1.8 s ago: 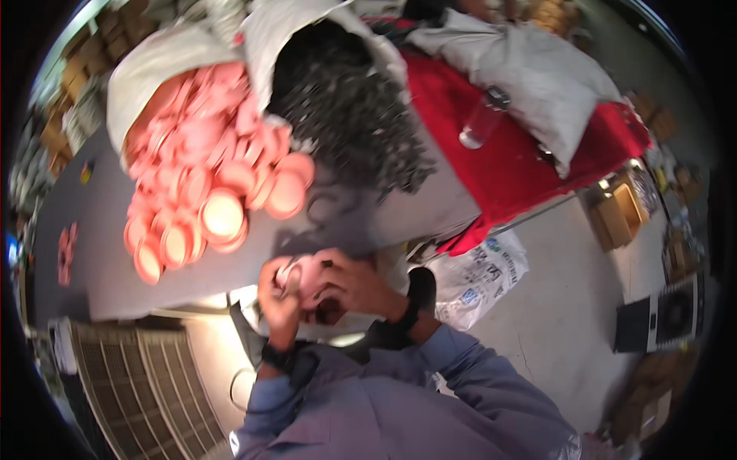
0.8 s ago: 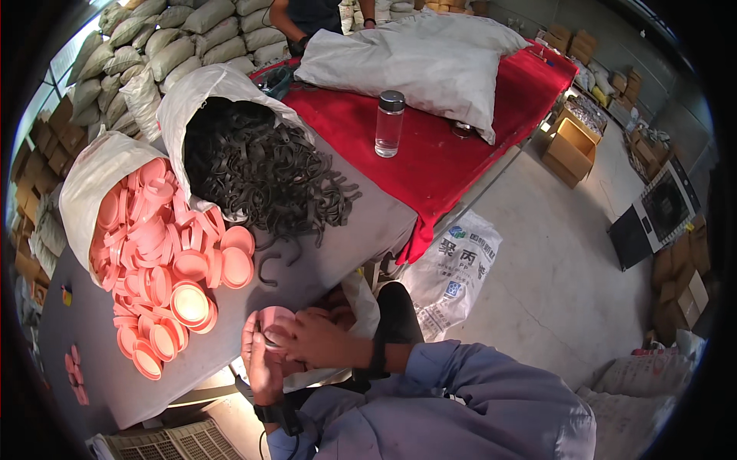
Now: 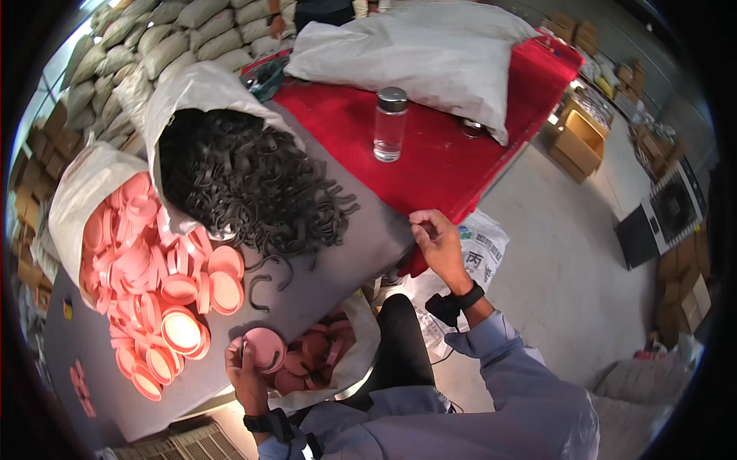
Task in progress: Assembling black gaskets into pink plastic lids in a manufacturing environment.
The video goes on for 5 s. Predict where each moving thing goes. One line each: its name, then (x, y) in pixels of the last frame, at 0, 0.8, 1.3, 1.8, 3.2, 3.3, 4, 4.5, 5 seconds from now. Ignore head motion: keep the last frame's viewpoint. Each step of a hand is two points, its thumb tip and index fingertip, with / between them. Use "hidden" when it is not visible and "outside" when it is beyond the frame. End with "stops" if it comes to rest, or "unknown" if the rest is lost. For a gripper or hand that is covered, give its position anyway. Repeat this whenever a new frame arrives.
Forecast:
pink plastic lid: (263, 350) (323, 356) (289, 368) (289, 368) (289, 368) (289, 368) hidden hidden hidden
black curved plastic strip: (244, 348) (310, 367) hidden hidden hidden hidden hidden hidden hidden
pink plastic lid: (181, 329) (181, 329) (193, 329) (195, 338) (209, 366) (217, 370) (246, 378) (261, 393) (270, 388)
black curved plastic strip: (252, 287) (252, 287) (252, 287) (271, 292) (264, 343) (260, 345) (260, 348) (256, 371) (267, 366)
pink plastic lid: (192, 342) (192, 342) (199, 341) (205, 341) hidden hidden (211, 355) stops
pink plastic lid: hidden hidden hidden (215, 345) (196, 334) stops
left hand: (246, 347)/(245, 340) (225, 359)/(204, 351) (203, 339)/(181, 331) (223, 351)/(192, 348) (197, 357)/(196, 344) (203, 362)/(206, 350) (252, 377)/(226, 356) (268, 368)/(257, 350) (268, 364)/(270, 354)
right hand: (411, 230)/(410, 221) (332, 341)/(329, 336) (282, 318)/(281, 306) (269, 296)/(266, 284) (271, 340)/(260, 335) (267, 343)/(256, 339) (269, 344)/(259, 340) (279, 364)/(261, 353) (288, 358)/(273, 348)

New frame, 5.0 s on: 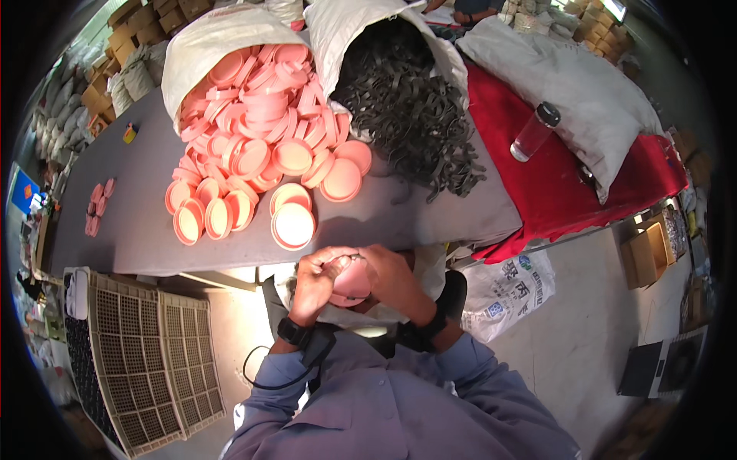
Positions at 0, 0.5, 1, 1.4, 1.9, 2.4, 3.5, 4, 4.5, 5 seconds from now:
pink plastic lid: (349, 279) (355, 277) (345, 257) (341, 263) (347, 302) (357, 281) (357, 281) hidden hidden hidden
black curved plastic strip: (356, 259) (363, 257) (354, 270) (350, 277) (360, 294) (353, 281) (353, 281) hidden hidden hidden
pink plastic lid: (293, 225) (293, 225) (293, 225) (293, 225) (293, 225) (293, 225) (303, 234) (326, 251) (318, 266) (330, 264)
black curved plastic strip: (408, 191) (408, 191) (408, 191) (408, 191) (408, 191) (408, 191) (346, 216) (358, 232) (351, 246) (349, 245)
left hand: (345, 262)/(354, 253) (348, 256)/(357, 252) (341, 227)/(348, 221) (338, 240)/(343, 236) (346, 296)/(343, 283) (341, 276)/(339, 265) (283, 228)/(302, 215) (313, 264)/(312, 227) (326, 255)/(318, 230) (331, 247)/(331, 230)
right hand: (368, 266)/(359, 250) (370, 271)/(365, 247) (365, 278)/(361, 269) (365, 275)/(362, 273) (356, 321)/(360, 299) (386, 275)/(380, 256) (355, 221)/(348, 206) (359, 235)/(355, 245) (357, 250)/(355, 243) (358, 261)/(352, 242)

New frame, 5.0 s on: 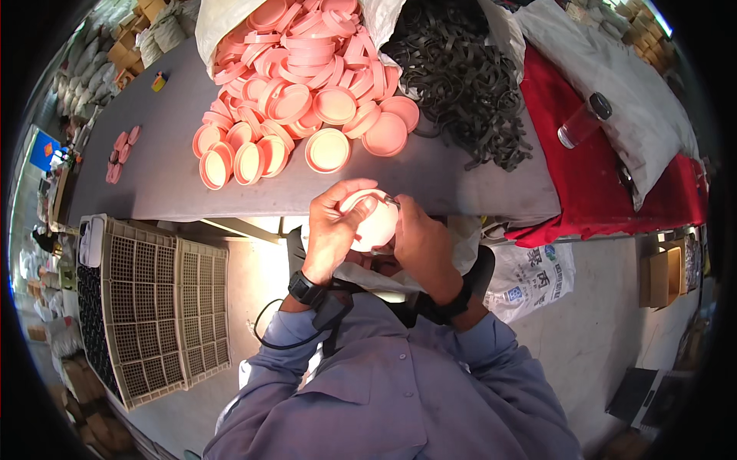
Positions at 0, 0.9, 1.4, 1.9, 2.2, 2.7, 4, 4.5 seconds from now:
pink plastic lid: (370, 220) (370, 203) (369, 216) (370, 258) (383, 247) (405, 239) (405, 239) hidden
black curved plastic strip: (390, 201) (371, 228) (374, 237) (377, 243) (393, 250) (398, 238) (398, 238) hidden
pink plastic lid: (327, 151) (327, 151) (327, 151) (327, 151) (327, 151) (327, 151) (370, 181) (397, 224)
black curved plastic strip: hidden hidden hidden hidden hidden (474, 163) (485, 156) (418, 199)
left hand: (372, 201)/(374, 183) (364, 184)/(366, 170) (364, 204)/(359, 187) (376, 255)/(366, 234) (376, 248)/(377, 223) (354, 198)/(346, 183) (375, 176)/(365, 151) (402, 219)/(393, 186)
right hand: (398, 220)/(394, 199) (385, 237)/(382, 226) (387, 240)/(389, 231) (392, 262)/(393, 245) (395, 265)/(394, 235) (484, 184)/(479, 162) (496, 165)/(493, 153) (413, 208)/(409, 193)

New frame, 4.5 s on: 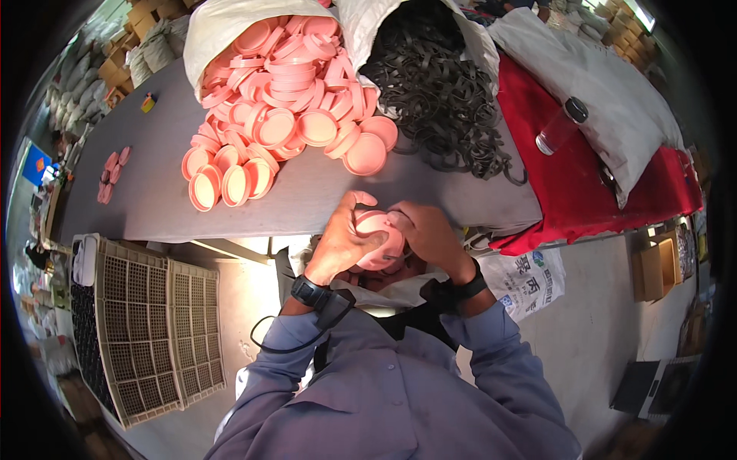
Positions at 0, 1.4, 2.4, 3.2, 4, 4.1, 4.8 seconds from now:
pink plastic lid: (378, 239) (351, 248) (345, 236) (352, 262) (392, 251) (392, 251) hidden
black curved plastic strip: (397, 215) (347, 223) (347, 251) (358, 266) (384, 252) (384, 252) hidden
pink plastic lid: (364, 153) (364, 153) (364, 153) (364, 153) (364, 153) (366, 151) (375, 214)
black curved plastic strip: hidden hidden hidden hidden (431, 168) (432, 170) (379, 190)
left hand: (383, 235)/(373, 203) (351, 225)/(352, 217) (351, 212)/(352, 208) (353, 262)/(355, 247) (372, 174)/(363, 152) (371, 172)/(361, 151) (365, 200)/(369, 186)
right hand: (392, 223)/(389, 210) (365, 238)/(360, 227) (361, 252)/(366, 247) (361, 279)/(359, 255) (431, 177)/(436, 164) (432, 179)/(437, 166) (383, 212)/(387, 184)

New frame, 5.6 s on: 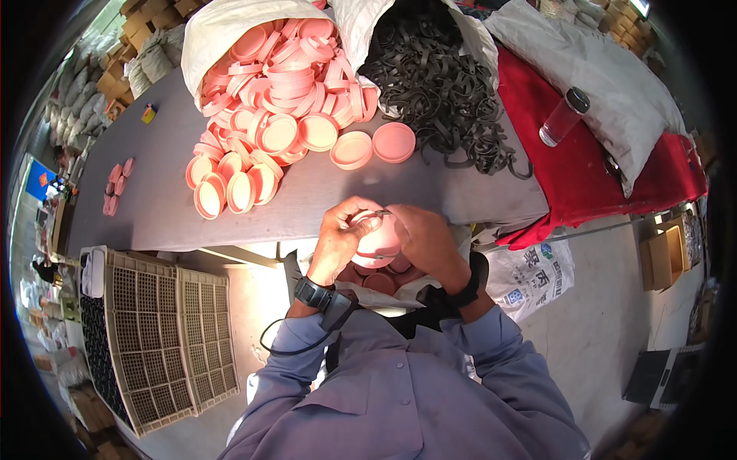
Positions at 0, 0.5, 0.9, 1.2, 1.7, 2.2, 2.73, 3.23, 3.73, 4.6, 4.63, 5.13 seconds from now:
pink plastic lid: (374, 239) (378, 238) (377, 242) (375, 230) (375, 233) (364, 246) (376, 269) (397, 252) (397, 252) (397, 252) (397, 252) hidden
black curved plastic strip: (378, 214) (383, 214) (379, 220) (374, 247) (374, 247) (374, 226) (381, 269) (386, 262) (391, 255) (391, 255) (391, 255) hidden
pink plastic lid: (351, 149) (351, 149) (351, 149) (351, 149) (351, 149) (351, 149) (351, 149) (351, 149) (343, 146) (361, 210) (364, 212) (377, 221)
black curved plastic strip: hidden hidden hidden hidden hidden hidden hidden hidden (437, 163) (435, 177) (427, 181) (398, 206)
left hand: (379, 222)/(379, 211) (378, 219)/(381, 213) (373, 223)/(378, 219) (371, 210)/(376, 203) (365, 217)/(370, 210) (364, 235)/(356, 218) (371, 269)/(375, 251) (356, 224)/(354, 215) (344, 158)/(341, 146) (361, 221)/(348, 190) (364, 222)/(352, 189) (372, 215)/(367, 196)
right hand: (399, 223)/(391, 207) (398, 226)/(390, 212) (388, 246)/(392, 229) (388, 251)/(390, 246) (391, 254)/(392, 252) (385, 252)/(389, 235) (383, 279)/(385, 260) (426, 182)/(431, 168) (440, 178)/(436, 164) (432, 184)/(433, 160) (425, 192)/(424, 167) (405, 214)/(394, 201)

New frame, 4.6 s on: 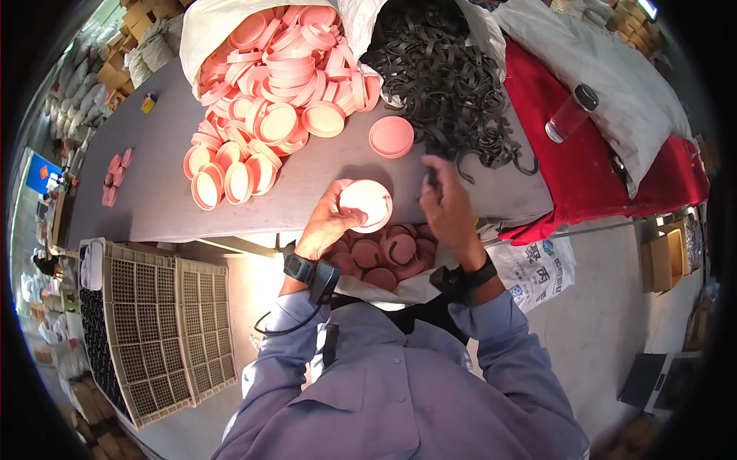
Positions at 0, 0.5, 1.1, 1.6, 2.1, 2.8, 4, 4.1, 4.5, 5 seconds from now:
pink plastic lid: (365, 206) (378, 217) (373, 236) (369, 230) (362, 256) (382, 258) (405, 245) (405, 245) (405, 245) hidden
black curved plastic strip: (432, 177) (401, 202) (385, 211) (370, 250) (367, 242) (384, 260) (398, 246) (398, 246) hidden hidden
pink plastic lid: (390, 137) (390, 137) (390, 137) (390, 137) (390, 137) (390, 137) (370, 214) (366, 219) (375, 231) (371, 233)
black curved plastic strip: hidden hidden hidden hidden hidden hidden (467, 163) (475, 167) (438, 214) (393, 210)
left hand: (365, 216)/(353, 182) (374, 210)/(369, 190) (372, 215)/(377, 204) (369, 207)/(374, 203) (363, 246)/(362, 233) (375, 256)/(380, 236) (370, 210)/(365, 193) (367, 213)/(358, 192) (379, 221)/(365, 198) (365, 211)/(377, 202)
right hand: (430, 187)/(429, 162) (408, 210)/(397, 196) (400, 227)/(395, 208) (383, 252)/(384, 247) (378, 270)/(383, 246) (385, 276)/(387, 249) (460, 173)/(473, 157) (472, 177)/(484, 156) (437, 213)/(433, 184) (403, 241)/(400, 211)

